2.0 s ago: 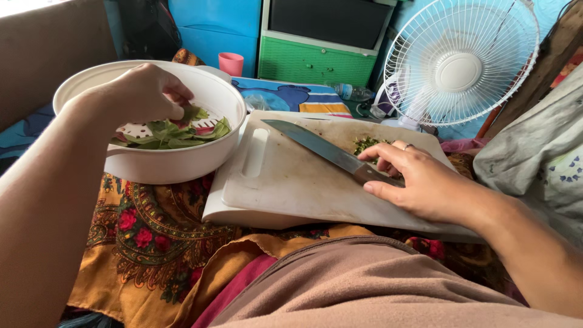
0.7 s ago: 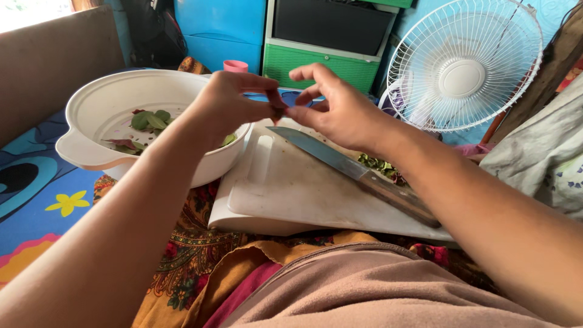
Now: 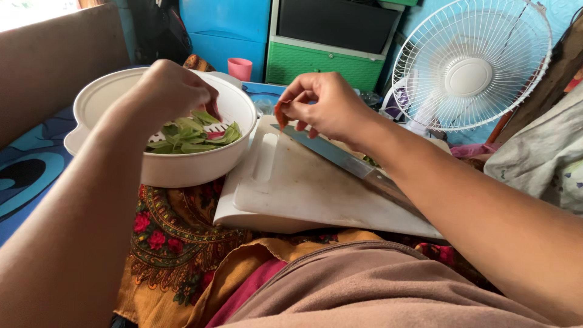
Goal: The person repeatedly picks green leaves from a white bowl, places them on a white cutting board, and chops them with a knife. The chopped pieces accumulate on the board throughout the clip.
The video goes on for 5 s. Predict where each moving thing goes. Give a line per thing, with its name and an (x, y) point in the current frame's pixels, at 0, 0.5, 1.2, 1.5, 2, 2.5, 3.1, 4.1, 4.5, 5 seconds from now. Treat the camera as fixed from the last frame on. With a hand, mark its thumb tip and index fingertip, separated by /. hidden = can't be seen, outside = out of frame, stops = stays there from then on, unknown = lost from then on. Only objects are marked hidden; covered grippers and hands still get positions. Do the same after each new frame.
small bunch of reddish leaves: (281, 115) (248, 102) (305, 125) (308, 127) (314, 133) (316, 131) (311, 162) (314, 173) stops
left hand: (203, 97)/(209, 96) (234, 92)/(241, 73) (308, 115)/(308, 112) (311, 116)/(308, 114) (306, 132)/(309, 127) (309, 128)/(314, 123) (300, 162)/(308, 157) (303, 174)/(293, 170) (303, 175)/(303, 165) (304, 178)/(306, 180)
right hand: (281, 106)/(284, 110) (253, 104)/(251, 90) (327, 112)/(321, 108) (325, 123)/(319, 118) (322, 136)/(322, 128) (327, 132)/(323, 125) (324, 163)/(318, 157) (322, 175)/(320, 171) (331, 177)/(319, 174) (376, 185)/(383, 163)

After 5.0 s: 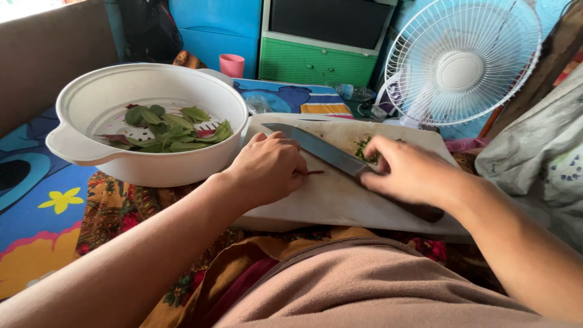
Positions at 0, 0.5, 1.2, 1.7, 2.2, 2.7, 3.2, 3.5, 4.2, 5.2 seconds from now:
kitchen knife with wooden handle: (346, 162) (371, 144) (402, 195) (409, 187) (384, 178) (381, 183) (373, 171) (413, 182) (384, 185) (400, 173)
small bunch of reddish leaves: (311, 172) (312, 168) (313, 169) (310, 170) (310, 163) stops
left hand: (298, 176)/(300, 178) (298, 184)/(304, 175) (292, 177)/(304, 175) (287, 176)/(302, 175) (293, 176)/(305, 168) (295, 177)/(304, 171) (295, 175)/(305, 169) stops
right hand: (371, 182)/(377, 160) (393, 166)/(384, 142) (426, 221)/(399, 178) (426, 206)/(411, 173) (396, 195)/(384, 165) (393, 197)/(376, 166) (382, 188)/(369, 162) (423, 200)/(411, 168) (393, 200)/(377, 170) (408, 189)/(396, 159)

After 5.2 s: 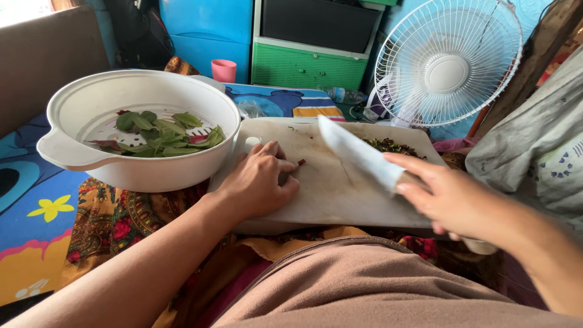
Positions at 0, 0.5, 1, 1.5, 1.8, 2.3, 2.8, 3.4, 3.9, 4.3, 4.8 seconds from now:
kitchen knife with wooden handle: (388, 173) (367, 179) (355, 181) (378, 187) (358, 179) (392, 173) (356, 173) (361, 177) (363, 183) (378, 177) (360, 179)
right hand: (397, 189)/(385, 159) (377, 196)/(363, 164) (369, 198)/(349, 161) (390, 207)/(369, 170) (369, 198)/(352, 159) (402, 188)/(390, 156) (362, 189)/(346, 151) (371, 193)/(353, 161) (364, 195)/(344, 159) (386, 192)/(374, 159) (366, 194)/(353, 160)

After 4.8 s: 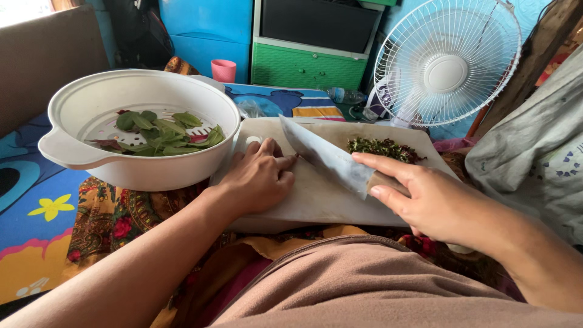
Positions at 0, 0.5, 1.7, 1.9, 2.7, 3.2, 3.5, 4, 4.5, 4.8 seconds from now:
kitchen knife with wooden handle: (361, 177) (347, 172) (376, 175) (360, 176) (348, 173) (360, 182) (365, 176) (361, 181) (359, 179) (355, 178)
right hand: (367, 191)/(353, 158) (355, 187)/(337, 151) (387, 190)/(375, 158) (368, 193)/(355, 159) (357, 190)/(338, 151) (373, 199)/(355, 163) (374, 190)/(359, 155) (368, 196)/(356, 161) (367, 193)/(354, 158) (362, 194)/(350, 159)

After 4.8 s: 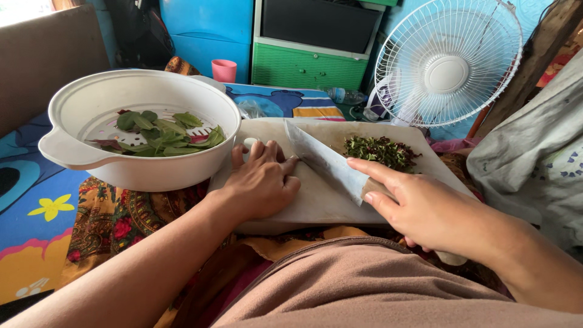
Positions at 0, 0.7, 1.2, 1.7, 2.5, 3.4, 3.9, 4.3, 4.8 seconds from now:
kitchen knife with wooden handle: (355, 180) (370, 189) (386, 185) (360, 187) (383, 190) (358, 185) (356, 188) (357, 180) (380, 183)
right hand: (363, 197)/(350, 161) (378, 206)/(356, 162) (393, 198)/(383, 163) (366, 202)/(353, 167) (395, 205)/(379, 170) (365, 202)/(350, 164) (370, 203)/(349, 164) (362, 196)/(349, 158) (387, 196)/(377, 162)

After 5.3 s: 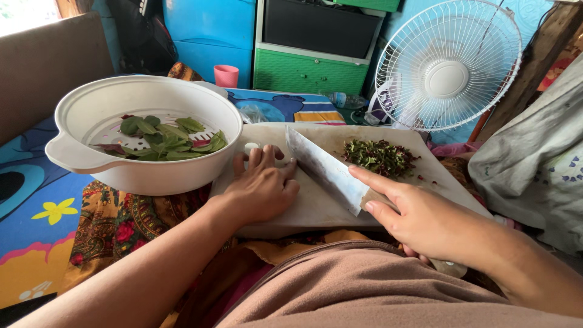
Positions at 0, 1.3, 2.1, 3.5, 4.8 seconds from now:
kitchen knife with wooden handle: (357, 192) (338, 180) (358, 184) (372, 186) (369, 193)
right hand: (364, 207)/(352, 169) (346, 194)/(326, 154) (367, 200)/(354, 162) (379, 199)/(367, 163) (379, 207)/(364, 170)

